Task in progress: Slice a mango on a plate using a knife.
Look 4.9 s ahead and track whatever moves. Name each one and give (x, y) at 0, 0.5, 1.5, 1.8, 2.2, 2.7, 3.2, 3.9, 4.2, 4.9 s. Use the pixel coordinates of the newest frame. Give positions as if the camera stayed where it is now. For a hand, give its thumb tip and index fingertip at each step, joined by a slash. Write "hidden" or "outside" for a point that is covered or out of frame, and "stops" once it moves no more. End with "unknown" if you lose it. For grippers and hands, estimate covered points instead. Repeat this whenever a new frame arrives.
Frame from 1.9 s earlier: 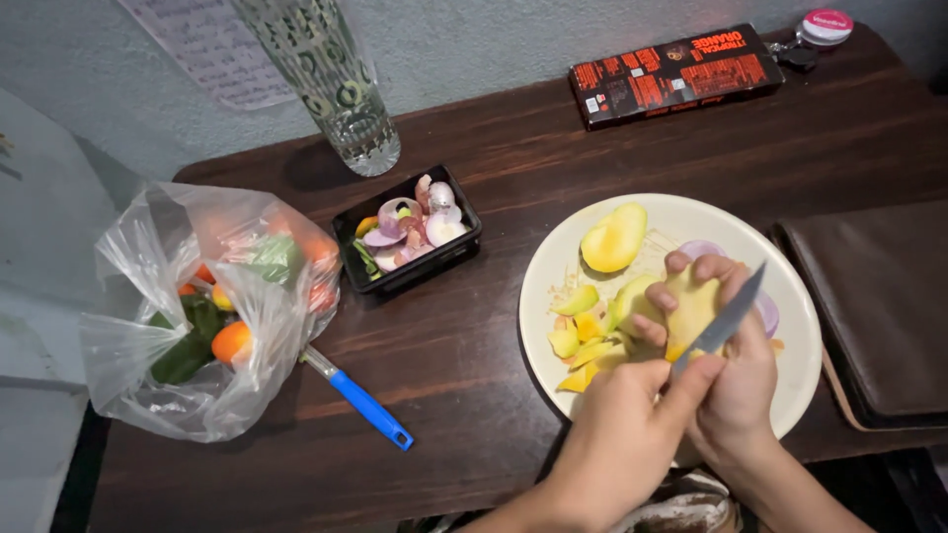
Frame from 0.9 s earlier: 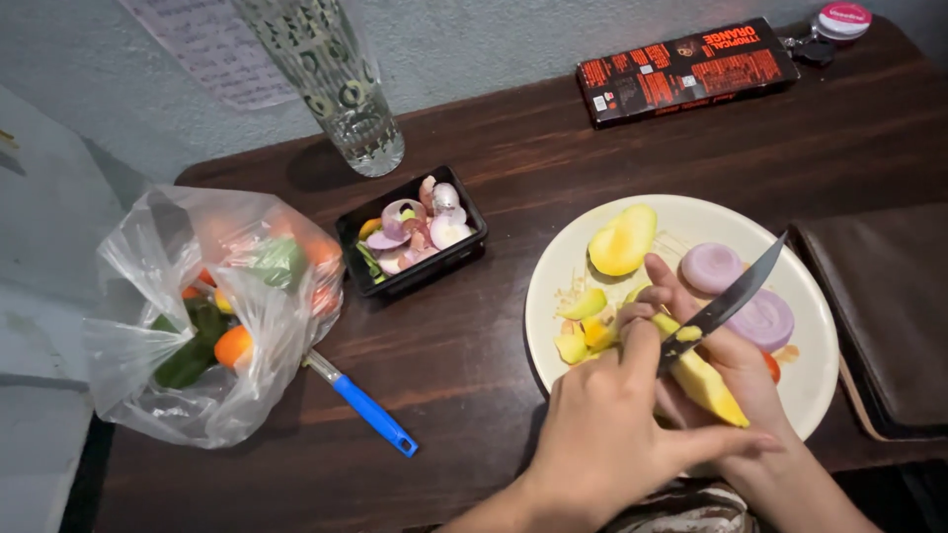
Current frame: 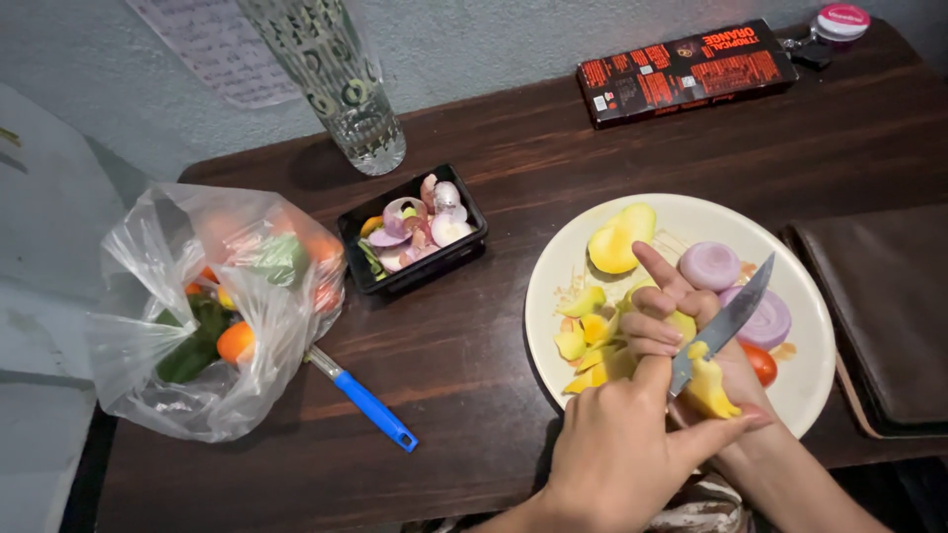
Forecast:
white-handled knife: (711, 338) (702, 333) (685, 323) (678, 316) (617, 304) (627, 301) (749, 359) (713, 334) (716, 323) (668, 306)
peeled mango with pit: (702, 370) (694, 371) (700, 333) (704, 320) (746, 328) (741, 344) (737, 350) (737, 337) (739, 331) (683, 336)
left hand: (754, 429)/(659, 380) (776, 441)/(663, 378) (698, 368)/(670, 402) (674, 344)/(673, 397) (618, 304)/(597, 394) (647, 336)/(596, 321) (781, 430)/(686, 371) (741, 383)/(675, 386) (699, 360)/(678, 399) (725, 379)/(653, 310)
right hand: (671, 295)/(635, 250) (681, 281)/(682, 310) (755, 278)/(760, 286) (754, 279)/(782, 283) (842, 277)/(832, 257) (776, 246)/(722, 257) (755, 255)/(746, 306) (783, 256)/(759, 304) (816, 259)/(774, 306) (769, 253)/(688, 245)

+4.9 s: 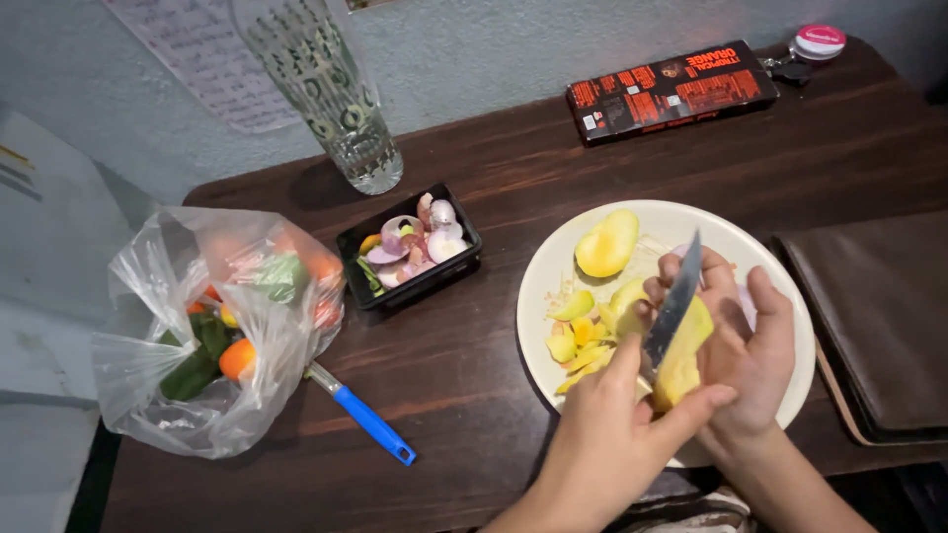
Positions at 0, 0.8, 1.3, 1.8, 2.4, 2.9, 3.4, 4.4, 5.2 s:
white-handled knife: (667, 323) (573, 266) (685, 330) (687, 320) (649, 363) (679, 320) (686, 320) stops
peeled mango with pit: (683, 352) (671, 357) (681, 348) (675, 324) (691, 319) (683, 337) (681, 346) (668, 343) (675, 324)
left hand: (725, 395)/(653, 326) (614, 345)/(555, 293) (740, 413)/(636, 335) (714, 366)/(649, 338) (642, 317)/(629, 411) (734, 397)/(617, 271) (724, 391)/(651, 352) (726, 392)/(644, 331) (726, 375)/(641, 344)
right hand: (764, 270)/(685, 262) (700, 289)/(604, 287) (688, 281)/(637, 271) (757, 244)/(681, 293) (745, 247)/(693, 281) (683, 279)/(651, 262) (659, 279)/(655, 292) (691, 278)/(635, 288) (775, 260)/(674, 294)

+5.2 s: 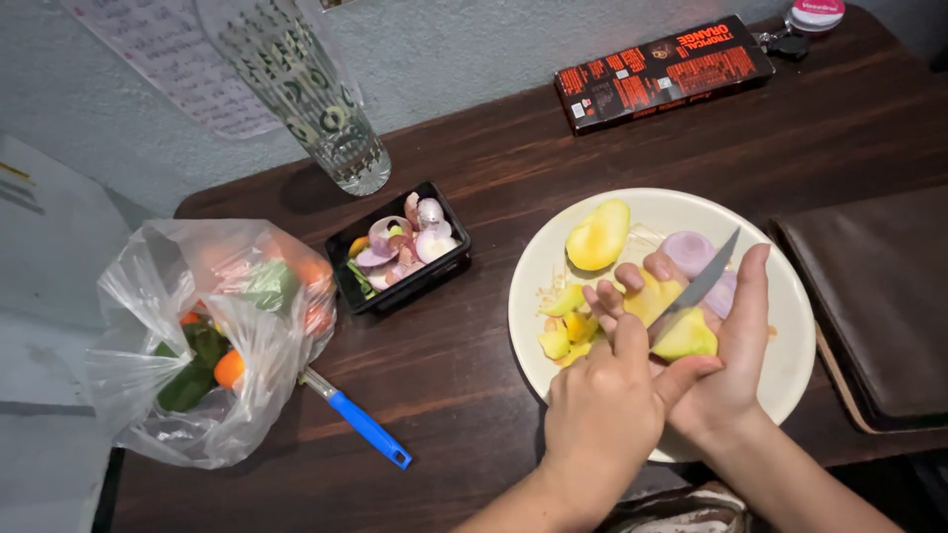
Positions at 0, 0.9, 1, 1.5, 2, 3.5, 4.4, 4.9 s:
white-handled knife: (678, 306) (644, 378) (623, 355) (658, 313) (683, 320) (648, 296) (732, 355) (669, 311)
peeled mango with pit: (667, 315) (669, 315) (675, 313) (664, 335) (675, 340) (671, 327) (653, 337) (664, 339)
left hand: (720, 367)/(633, 336) (644, 323)/(623, 429) (611, 310)/(607, 414) (713, 395)/(620, 315) (722, 421)/(632, 329) (707, 396)/(622, 311) (727, 397)/(664, 386) (725, 383)/(627, 334)
right hand: (770, 245)/(664, 284) (773, 239)/(671, 284) (760, 230)/(678, 280) (670, 277)/(645, 264) (677, 274)/(675, 285) (677, 263)/(648, 245) (637, 281)/(605, 248) (635, 288)/(604, 241)

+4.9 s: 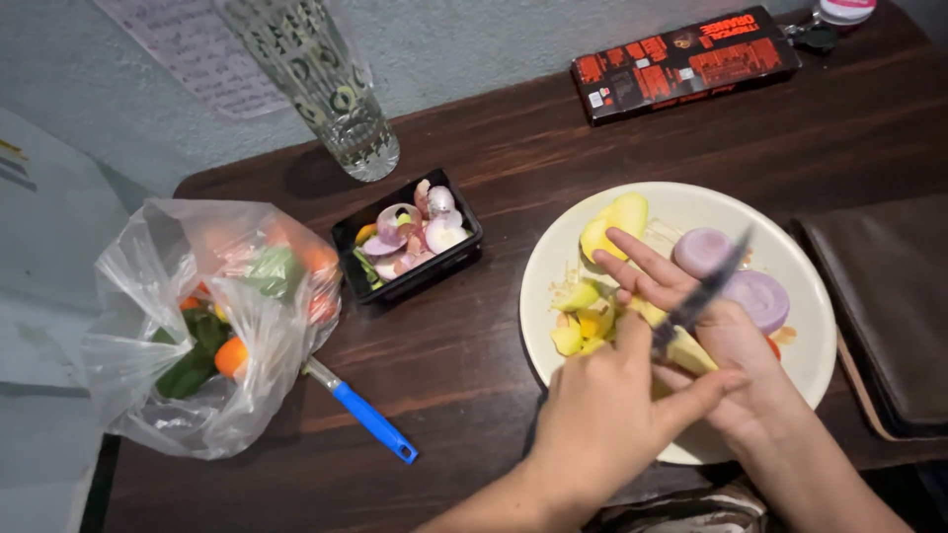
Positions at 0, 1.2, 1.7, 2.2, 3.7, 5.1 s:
white-handled knife: (684, 312) (645, 298) (666, 287) (690, 303) (675, 312) (601, 290)
peeled mango with pit: (677, 341) (669, 351) (686, 346) (684, 336) (683, 361) (635, 312)
left hand: (742, 387)/(639, 334) (722, 364)/(611, 319) (733, 346)/(637, 332) (714, 342)/(653, 341) (725, 424)/(617, 320) (656, 342)/(603, 280)
right hand: (649, 288)/(617, 239) (804, 252)/(620, 252) (919, 324)/(770, 211) (869, 313)/(753, 208) (660, 289)/(625, 261) (647, 294)/(609, 265)

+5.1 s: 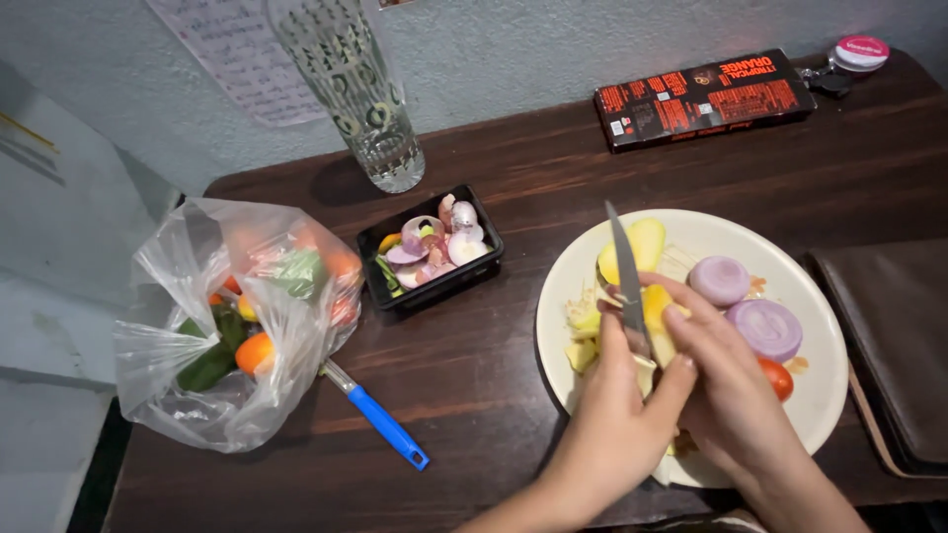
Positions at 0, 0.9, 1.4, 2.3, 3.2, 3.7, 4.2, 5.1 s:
white-handled knife: (631, 302) (659, 295) (674, 300) (674, 303) (730, 333) (726, 350) (720, 343) (725, 337)
peeled mango with pit: (661, 326) (669, 358) (679, 356) (704, 329) (708, 352) (717, 360) (713, 352) (703, 333)
left hand: (685, 354)/(632, 293) (680, 383)/(629, 291) (685, 382)/(618, 312) (642, 304)/(632, 387) (744, 427)/(670, 344) (764, 417)/(676, 364) (749, 400)/(676, 377) (720, 373)/(651, 329)
right hand: (675, 309)/(635, 279) (680, 310)/(633, 293) (691, 307)/(645, 290) (716, 297)/(693, 256) (716, 283)/(701, 324) (730, 290)/(718, 338) (720, 291)/(713, 329) (760, 278)/(713, 310)

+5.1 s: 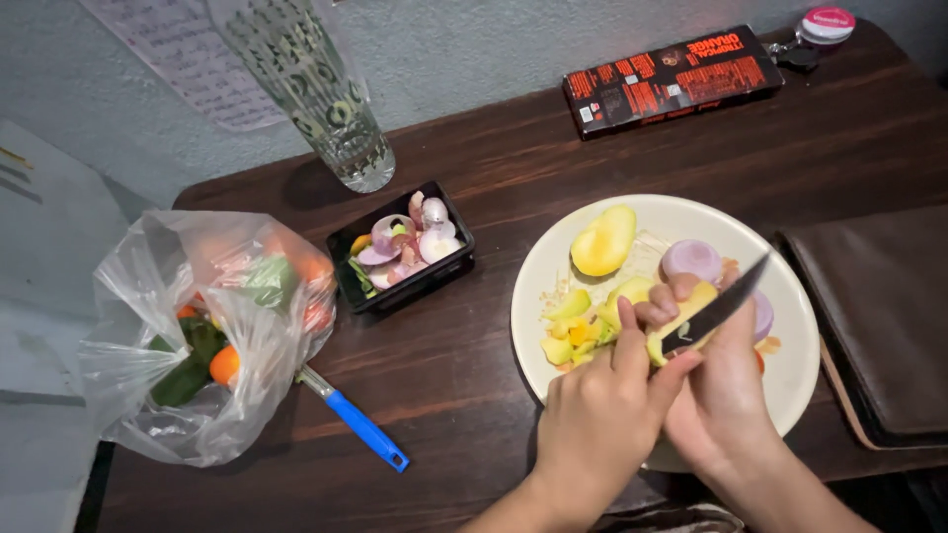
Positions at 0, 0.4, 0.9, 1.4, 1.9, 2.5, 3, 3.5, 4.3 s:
white-handled knife: (696, 326) (604, 315) (621, 287) (385, 214) (373, 233) (394, 242) (440, 231) (612, 288) (642, 296)
peeled mango with pit: (681, 321) (699, 298) (671, 310) (418, 221) (412, 240) (416, 241) (405, 251) stops
left hand: (692, 362)/(625, 320) (569, 289)/(604, 392) (651, 332)/(646, 349) (418, 229)/(393, 255) (404, 233)/(370, 242) (427, 252)/(380, 247) (476, 257)/(428, 247) (584, 370)/(588, 298) (598, 378)/(617, 308)
right hand: (729, 265)/(684, 299) (770, 246)/(687, 270) (729, 259)/(637, 270) (658, 409)/(645, 363) (728, 525)/(663, 488) outside/(672, 501) (657, 431)/(676, 387) (629, 355)/(636, 284) (647, 339)/(665, 320)

